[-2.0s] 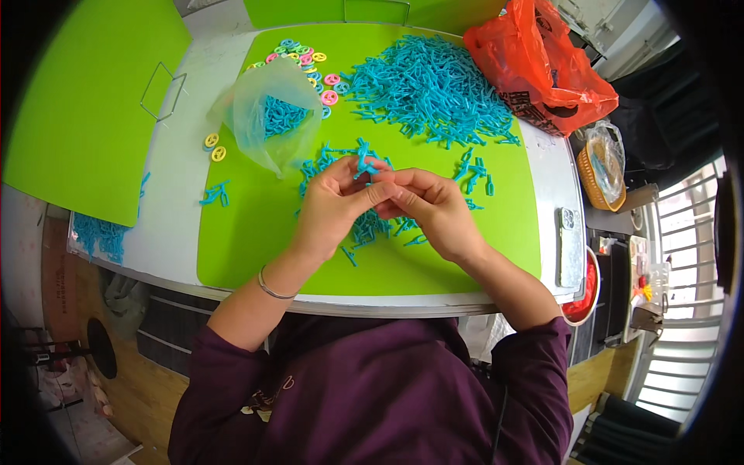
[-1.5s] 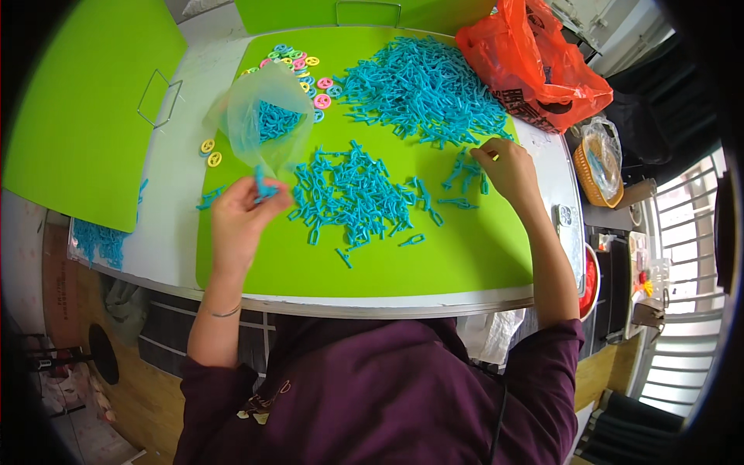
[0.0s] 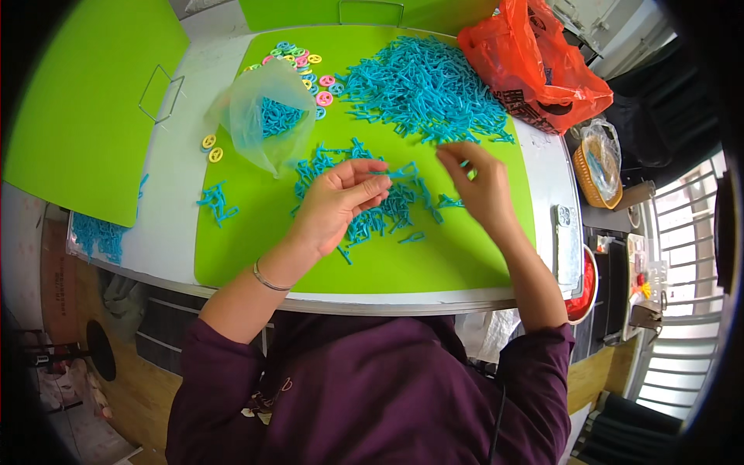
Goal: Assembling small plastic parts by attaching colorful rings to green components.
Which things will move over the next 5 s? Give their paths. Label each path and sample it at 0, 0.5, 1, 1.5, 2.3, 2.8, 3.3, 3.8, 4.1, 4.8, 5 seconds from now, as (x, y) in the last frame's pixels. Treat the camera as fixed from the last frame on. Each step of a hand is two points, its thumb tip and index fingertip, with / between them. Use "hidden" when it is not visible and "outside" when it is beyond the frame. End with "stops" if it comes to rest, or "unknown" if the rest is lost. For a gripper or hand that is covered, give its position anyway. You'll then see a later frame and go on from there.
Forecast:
teal plastic forked piece: (399, 173) (375, 172) (390, 185) (392, 195) (406, 216) (380, 181) (356, 161) (359, 173) (372, 172) (381, 173) (385, 178)
teal plastic pin: (439, 148) (437, 151) (409, 176) (400, 192) (403, 205) hidden hidden hidden hidden hidden hidden
teal plastic connector piece: hidden hidden hidden hidden hidden hidden (442, 175) (438, 190) (433, 180) (393, 186) (395, 187)
left hand: (378, 175)/(385, 169) (371, 173)/(381, 163) (378, 180)/(387, 158) (387, 201)/(393, 165) (393, 216)/(405, 196) (368, 178)/(379, 168) (341, 155)/(350, 142) (350, 160)/(361, 144) (360, 169)/(369, 162) (370, 174)/(378, 168) (369, 177)/(377, 171)
right hand: (441, 162)/(442, 156) (443, 163)/(445, 154) (425, 185)/(426, 173) (424, 197)/(418, 187) (412, 208)/(401, 196) (466, 184)/(464, 174) (444, 184)/(446, 180) (441, 179)/(443, 175) (436, 183)/(432, 173) (406, 184)/(402, 179) (408, 182)/(404, 183)

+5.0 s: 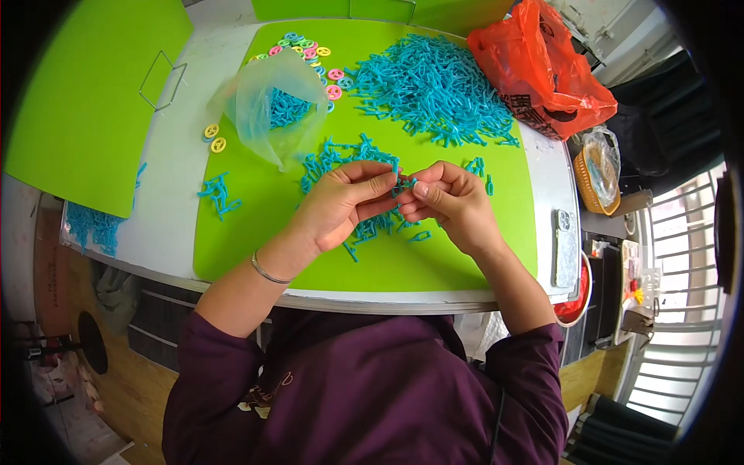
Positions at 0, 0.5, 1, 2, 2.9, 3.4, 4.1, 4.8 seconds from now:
teal plastic forked piece: (396, 176) (397, 186) (401, 188) (370, 154) (411, 201) stops
teal plastic looped piece: hidden hidden hidden (413, 222) (435, 180) (423, 193) (416, 198) (419, 204)
left hand: (381, 174)/(389, 168) (390, 184)/(394, 178) (393, 187)/(397, 186) (369, 153)/(372, 136) (400, 190)/(402, 191) (399, 189)/(401, 191) (398, 197)/(399, 194) (398, 201)/(397, 199)
right hand: (421, 181)/(416, 181) (412, 190)/(412, 192) (413, 195)/(412, 197) (415, 228)/(411, 219) (446, 180)/(436, 169) (432, 188)/(427, 183) (424, 197)/(418, 191) (424, 197)/(423, 191)

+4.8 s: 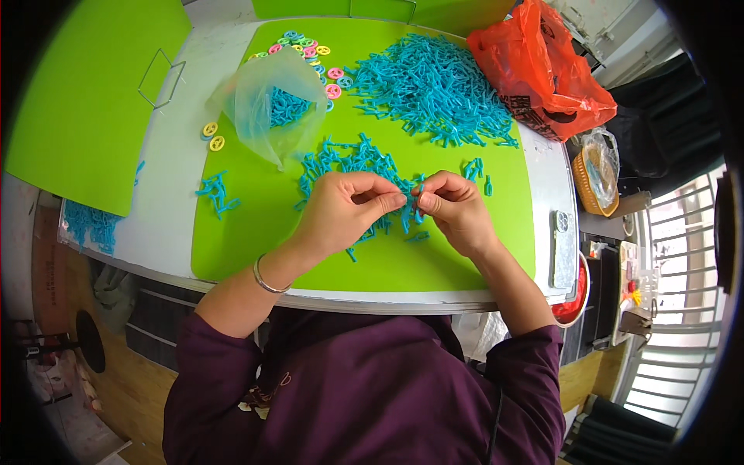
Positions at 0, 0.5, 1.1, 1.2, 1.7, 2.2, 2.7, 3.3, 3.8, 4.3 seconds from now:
teal plastic forked piece: (408, 207) (408, 221) (388, 192) (335, 177) (221, 194) (221, 194) (221, 194) (221, 194) (221, 194) hidden
teal plastic looped piece: (417, 205) (418, 221) hidden hidden hidden hidden hidden hidden hidden hidden
teal plastic forked piece: hidden hidden hidden hidden hidden (432, 188) (437, 175) (415, 191) (415, 192) (397, 192)
teal plastic pin: hidden hidden hidden hidden hidden (457, 156) (457, 154) (423, 180) (421, 187) hidden
left hand: (396, 201)/(396, 199) (398, 207)/(396, 207) (368, 185)/(371, 181) (316, 167)/(320, 161) (241, 181)/(238, 167) (415, 185)/(412, 173) (432, 182)/(422, 172) (408, 201)/(412, 182) (408, 205)/(411, 187) (396, 192)/(398, 182)
right hand: (423, 197)/(421, 191) (424, 202)/(424, 200) (417, 201)/(410, 194) (417, 216)/(413, 204) (429, 229)/(427, 215) (467, 163)/(462, 150) (468, 161)/(465, 151) (445, 190)/(444, 180) (441, 201)/(434, 191) (418, 201)/(414, 193)

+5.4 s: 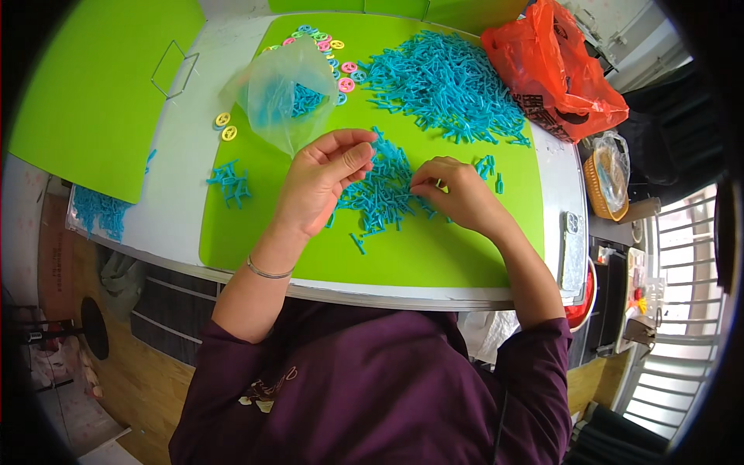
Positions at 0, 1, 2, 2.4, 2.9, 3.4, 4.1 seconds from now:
teal plastic forked piece: (374, 142) (401, 174) (411, 190) (408, 197) (410, 212) (415, 194) (381, 163)
teal plastic connector piece: (413, 189) (429, 169) (424, 183) (416, 193) (415, 200) (419, 182) hidden
left hand: (364, 149)/(368, 135) (388, 174)/(394, 167) (399, 186)/(401, 183) (398, 200)/(397, 194) (400, 202)/(399, 199) (403, 193)/(401, 187) (369, 154)/(381, 157)
right hand: (421, 195)/(417, 185) (437, 171)/(422, 169) (430, 179)/(416, 175) (419, 198)/(414, 193) (419, 200)/(417, 196) (420, 189)/(414, 186) (443, 218)/(438, 210)

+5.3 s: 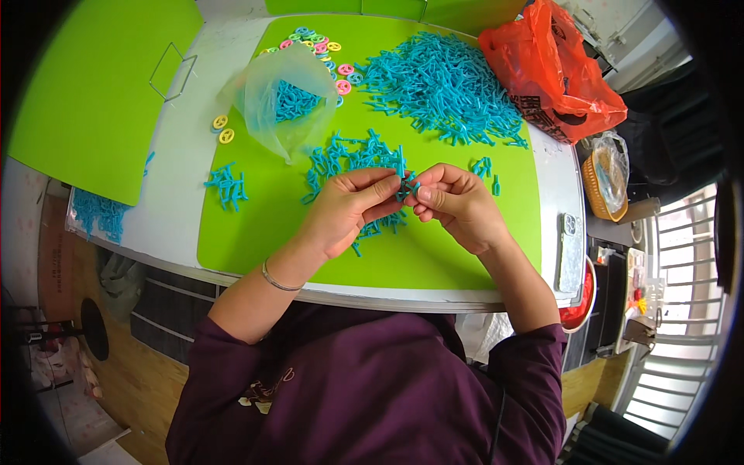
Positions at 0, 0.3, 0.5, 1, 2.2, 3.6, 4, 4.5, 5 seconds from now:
teal plastic forked piece: (401, 173) (404, 179) (412, 182) (406, 169) (249, 186) stops
teal plastic connector piece: hidden hidden hidden hidden (437, 138) (407, 185) (402, 191) (400, 196) (401, 199)
left hand: (388, 180)/(401, 173) (393, 186)/(402, 179) (394, 192)/(398, 184) (403, 188)/(406, 175) (335, 175)/(338, 150) (384, 183)/(393, 177) (386, 186)/(393, 179) (388, 192)/(389, 186) (389, 198)/(390, 192)
right hand: (424, 187)/(418, 183) (422, 190)/(418, 188) (418, 196)/(415, 194) (412, 190)/(410, 186) (439, 148)/(438, 136) (417, 187)/(406, 172) (412, 192)/(404, 186) (409, 197)/(400, 192) (409, 199)/(399, 197)

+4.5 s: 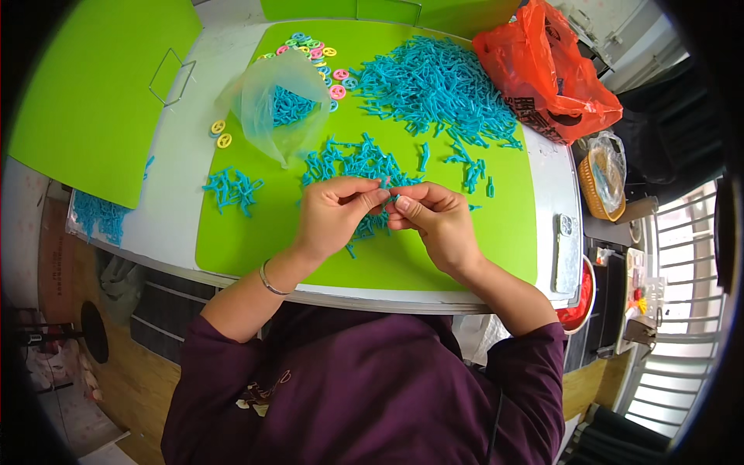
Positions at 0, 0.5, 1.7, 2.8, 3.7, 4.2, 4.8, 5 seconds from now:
teal plastic forked piece: (385, 187) (387, 191) (350, 172) (377, 196) (397, 209) (376, 176) (348, 174) (349, 175)
teal plastic pin: hidden hidden hidden (444, 185) (411, 195) hidden hidden hidden
left hand: (381, 194)/(382, 188) (382, 200)/(383, 195) (361, 171)/(375, 170) (367, 183)/(390, 195) (391, 199)/(412, 198) (373, 183)/(387, 181) (369, 175)/(377, 171) (370, 176)/(379, 173)
right hand: (402, 199)/(393, 194) (402, 201)/(393, 199) (479, 189)/(475, 174) (447, 189)/(445, 185) (430, 206)/(430, 196) (428, 198)/(425, 183) (445, 198)/(443, 183) (424, 202)/(420, 184)

